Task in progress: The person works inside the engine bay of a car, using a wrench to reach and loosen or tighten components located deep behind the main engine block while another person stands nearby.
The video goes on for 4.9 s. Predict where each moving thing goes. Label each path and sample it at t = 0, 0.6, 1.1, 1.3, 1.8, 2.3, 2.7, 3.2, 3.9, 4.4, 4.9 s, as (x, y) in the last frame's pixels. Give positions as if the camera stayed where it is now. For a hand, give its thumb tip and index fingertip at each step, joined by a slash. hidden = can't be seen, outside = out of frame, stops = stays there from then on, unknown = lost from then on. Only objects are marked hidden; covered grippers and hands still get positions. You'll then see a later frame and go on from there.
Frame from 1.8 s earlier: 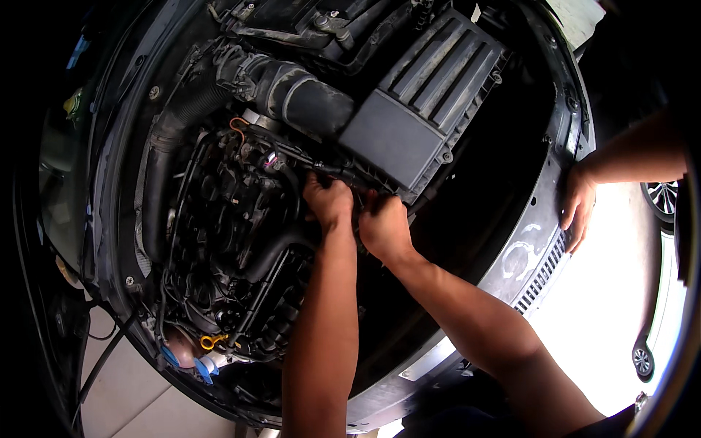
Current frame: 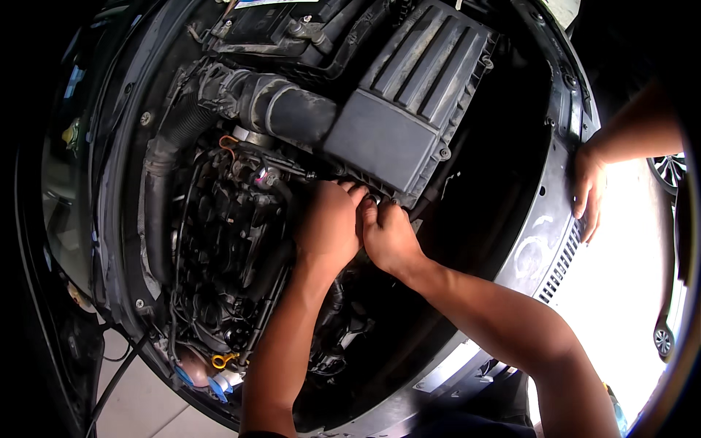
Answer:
silver combination wrench: (309, 184) (309, 183) (327, 186) (332, 185) (333, 188) (323, 188) (321, 191) (311, 192) (312, 195) (314, 179) (296, 177)
left hand: (362, 203)/(357, 189) (356, 198)/(358, 182) (351, 186)/(357, 186) (365, 185)/(375, 192) (362, 182)/(369, 185) (344, 186)/(355, 186) (340, 196)/(345, 192) (329, 198)/(332, 196) (310, 187)/(310, 188) (326, 171)/(332, 166) (314, 172)/(312, 177)
right hand: (367, 199)/(371, 220) (365, 194)/(371, 216) (386, 185)/(375, 217) (388, 186)/(375, 218) (386, 188)/(373, 223) (369, 189)/(360, 223) (358, 200)/(358, 218) (339, 212)/(345, 224) (362, 184)/(366, 207) (436, 243)/(447, 237) (435, 246)/(448, 240)

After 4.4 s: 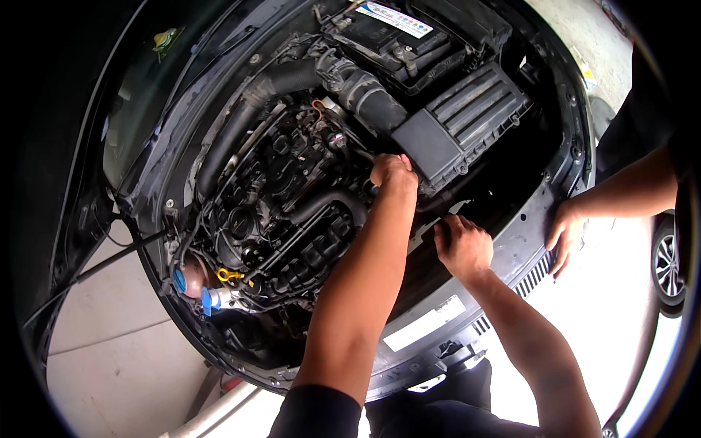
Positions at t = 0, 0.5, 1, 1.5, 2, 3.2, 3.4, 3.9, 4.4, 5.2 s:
silver combination wrench: (370, 158) (359, 150) (395, 194) (411, 221) (392, 187) (372, 177) (365, 171) (368, 184) (385, 169) (373, 150)
left hand: (380, 156)/(386, 154) (373, 152)/(371, 154) (400, 199)/(404, 195) (401, 229)/(418, 244) (300, 237)/(286, 223) (309, 255)/(298, 242) (319, 274)/(313, 259) (314, 262)/(307, 254) (306, 244)/(303, 241) (299, 240)/(299, 236)
right hand: (441, 227)/(450, 227) (439, 232)/(450, 233) (439, 239)/(447, 238) (429, 213)/(424, 229) (392, 187)/(396, 198) (368, 161)/(366, 188) (354, 160)/(363, 182) (365, 170)/(361, 182) (395, 175)/(392, 170) (371, 156)/(374, 154)

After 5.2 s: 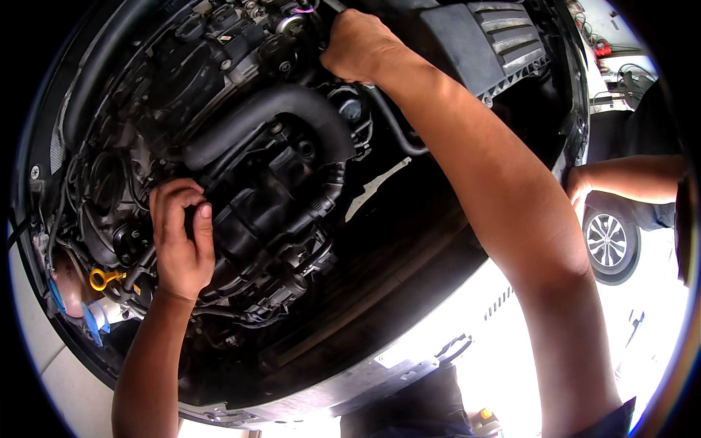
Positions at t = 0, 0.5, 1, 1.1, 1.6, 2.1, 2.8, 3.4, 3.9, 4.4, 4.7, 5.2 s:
silver combination wrench: (337, 55) (354, 99) (450, 146) (442, 149) (441, 148) (400, 95) (385, 127) (370, 92) (339, 80) (336, 93) (342, 95) (390, 95)
right hand: (334, 62)/(335, 62) (347, 94)/(344, 101) (479, 172)/(469, 144) (473, 173)/(466, 147) (468, 168)/(469, 151) (434, 123)/(425, 113) (408, 153)/(407, 145) (378, 108)/(380, 103) (347, 105)/(350, 104) (343, 115)/(338, 114) (349, 112)/(345, 106) (419, 107)/(402, 96)

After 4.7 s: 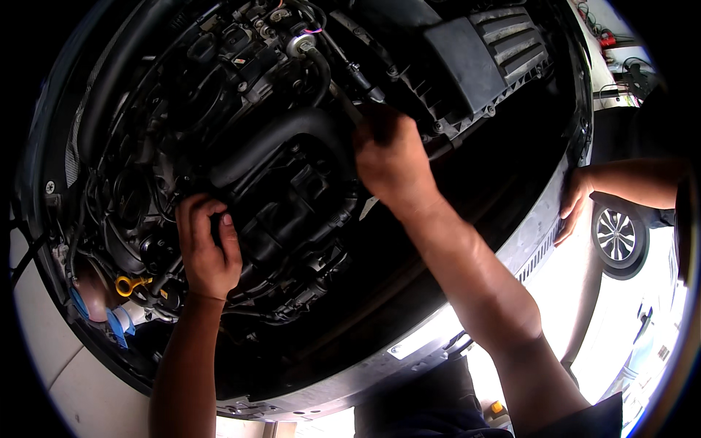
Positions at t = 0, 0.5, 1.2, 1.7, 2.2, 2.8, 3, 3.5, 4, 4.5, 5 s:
silver combination wrench: (353, 112) (397, 109) (364, 79) (365, 83) (366, 76) (336, 92) (334, 94) (377, 109) (365, 95) (356, 79) (364, 104)
right hand: (359, 128)/(356, 121) (425, 121)/(409, 110) (398, 100)/(383, 81) (390, 99)/(379, 82) (390, 86)/(378, 70) (338, 113)/(333, 100) (337, 114)/(334, 105) (408, 127)/(391, 111) (392, 112)/(381, 109) (373, 87)/(369, 86) (375, 109)/(365, 107)

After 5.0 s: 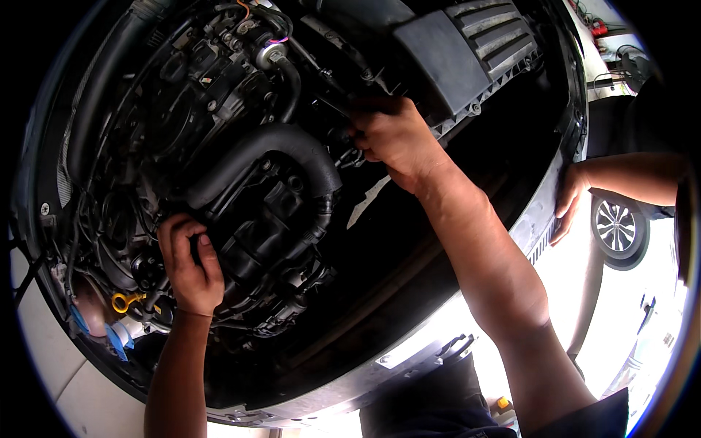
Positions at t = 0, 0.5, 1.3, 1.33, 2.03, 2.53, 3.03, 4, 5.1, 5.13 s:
silver combination wrench: (340, 111) (335, 104) (311, 96) (307, 98) (340, 110) (328, 90) (324, 83) (248, 231) (214, 228) (214, 228)
right hand: (352, 115)/(341, 113) (358, 119)/(349, 107) (323, 122)/(316, 104) (320, 122)/(316, 106) (377, 130)/(364, 120) (358, 108)/(351, 103) (341, 94)/(339, 80) (316, 294)/(297, 275) (330, 119)/(323, 105) (328, 117)/(321, 104)

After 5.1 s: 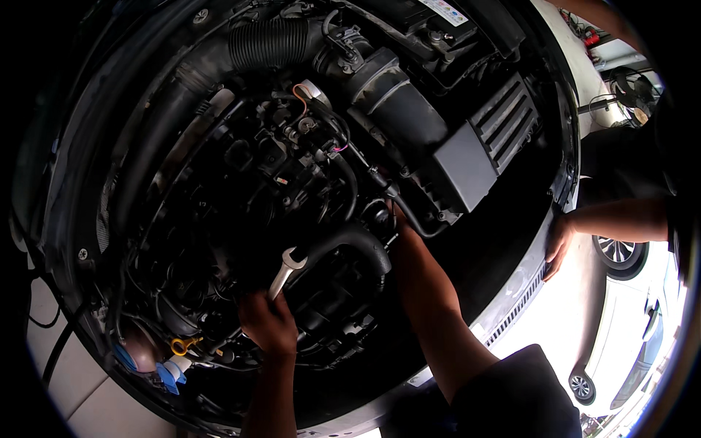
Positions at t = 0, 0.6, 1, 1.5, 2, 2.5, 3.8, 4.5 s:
silver combination wrench: (277, 286) (267, 309) (267, 305) (263, 315) (257, 308) (322, 296) (292, 309) (292, 303)
left hand: (278, 289)/(267, 291) (273, 304)/(255, 299) (276, 300)/(257, 299) (271, 309)/(255, 304) (266, 302)/(253, 298) (305, 276)/(291, 275) (281, 284)/(282, 280) (290, 282)/(285, 277)
right hand: (363, 185)/(355, 170) (323, 158)/(325, 157) (328, 156)/(332, 159) (329, 166)/(331, 161) (332, 164)/(333, 158) (338, 166)/(338, 159) (325, 150)/(316, 142) (321, 150)/(317, 141)

